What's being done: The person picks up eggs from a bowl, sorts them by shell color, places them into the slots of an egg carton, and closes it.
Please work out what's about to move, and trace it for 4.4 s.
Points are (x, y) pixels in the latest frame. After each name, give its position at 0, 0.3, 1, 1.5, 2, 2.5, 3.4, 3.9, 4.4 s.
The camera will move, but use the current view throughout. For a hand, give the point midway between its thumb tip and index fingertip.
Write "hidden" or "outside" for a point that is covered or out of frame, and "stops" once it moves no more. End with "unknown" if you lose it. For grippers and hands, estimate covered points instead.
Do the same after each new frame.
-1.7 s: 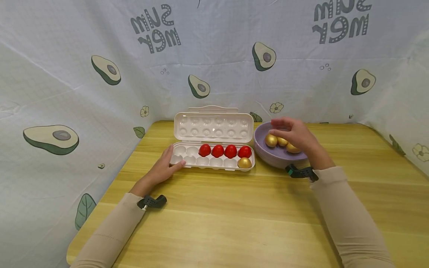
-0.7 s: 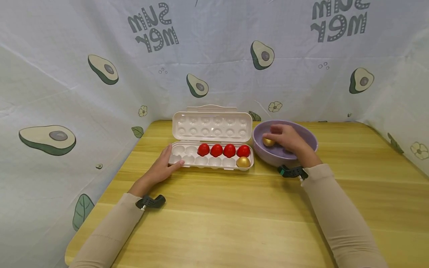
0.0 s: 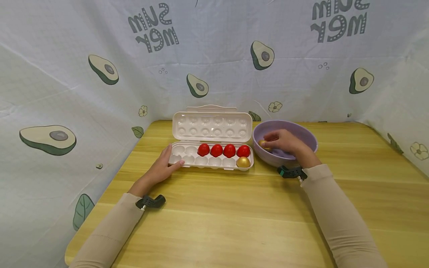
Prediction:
golden egg: (265, 145) (265, 146) (265, 146) (263, 143) (262, 140) (263, 135) (254, 132) (245, 136) (238, 142)
right hand: (272, 143) (270, 147) (270, 147) (270, 144) (268, 141) (270, 134) (262, 131) (253, 135) (245, 142)

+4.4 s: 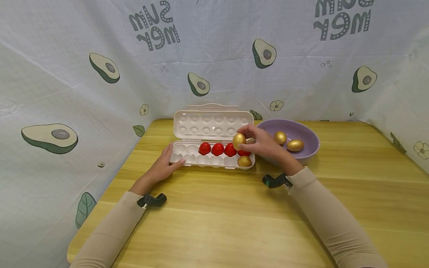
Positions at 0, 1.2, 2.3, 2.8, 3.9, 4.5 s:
golden egg: (239, 141) (231, 157) (229, 160) stops
right hand: (246, 141) (238, 158) (244, 149) (254, 140) (274, 128) (284, 125)

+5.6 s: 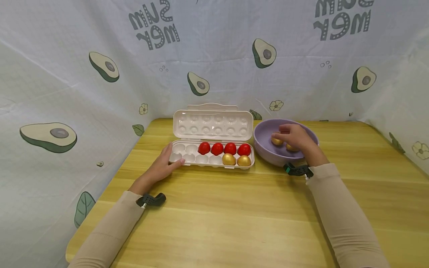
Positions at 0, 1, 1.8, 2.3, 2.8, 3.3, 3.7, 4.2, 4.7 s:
golden egg: (278, 140) (272, 144) (270, 147) (270, 146) (269, 143) (268, 139) (267, 135) (263, 131) (257, 129)
right hand: (285, 131) (279, 137) (276, 147) (276, 148) (276, 145) (275, 139) (273, 134) (270, 130) (264, 128)

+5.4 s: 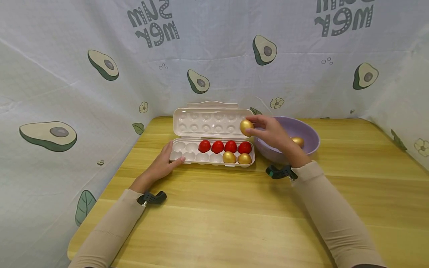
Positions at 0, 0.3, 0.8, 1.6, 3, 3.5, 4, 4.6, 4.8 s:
golden egg: (247, 127) (240, 130) (229, 134) (220, 144) (216, 155) stops
right hand: (254, 125) (246, 128) (236, 133) (226, 143) (223, 155) (224, 153) (229, 148) (249, 135) (257, 133)

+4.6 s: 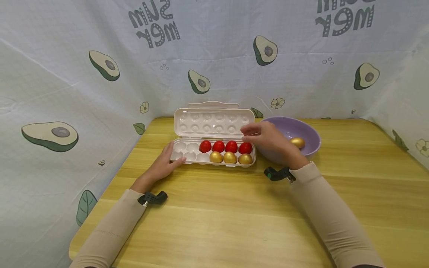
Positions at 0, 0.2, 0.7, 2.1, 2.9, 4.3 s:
golden egg: (297, 143) (297, 143) (297, 143) (295, 143) (294, 144) (282, 139)
right hand: (249, 135) (258, 134) (278, 128) (297, 141) (297, 144) (286, 138)

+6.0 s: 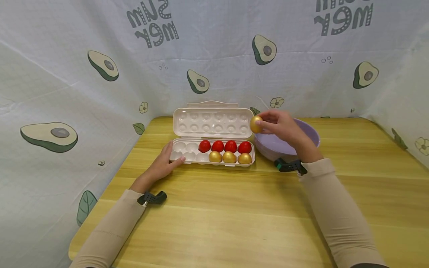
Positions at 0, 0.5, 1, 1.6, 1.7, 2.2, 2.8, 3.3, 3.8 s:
golden egg: (257, 124) (245, 129) (230, 128) (209, 133) (206, 135) (203, 142) (202, 148) (201, 152) (202, 154)
right hand: (265, 122) (253, 126) (236, 123) (215, 129) (213, 130) (209, 136) (207, 145) (206, 150) (207, 151)

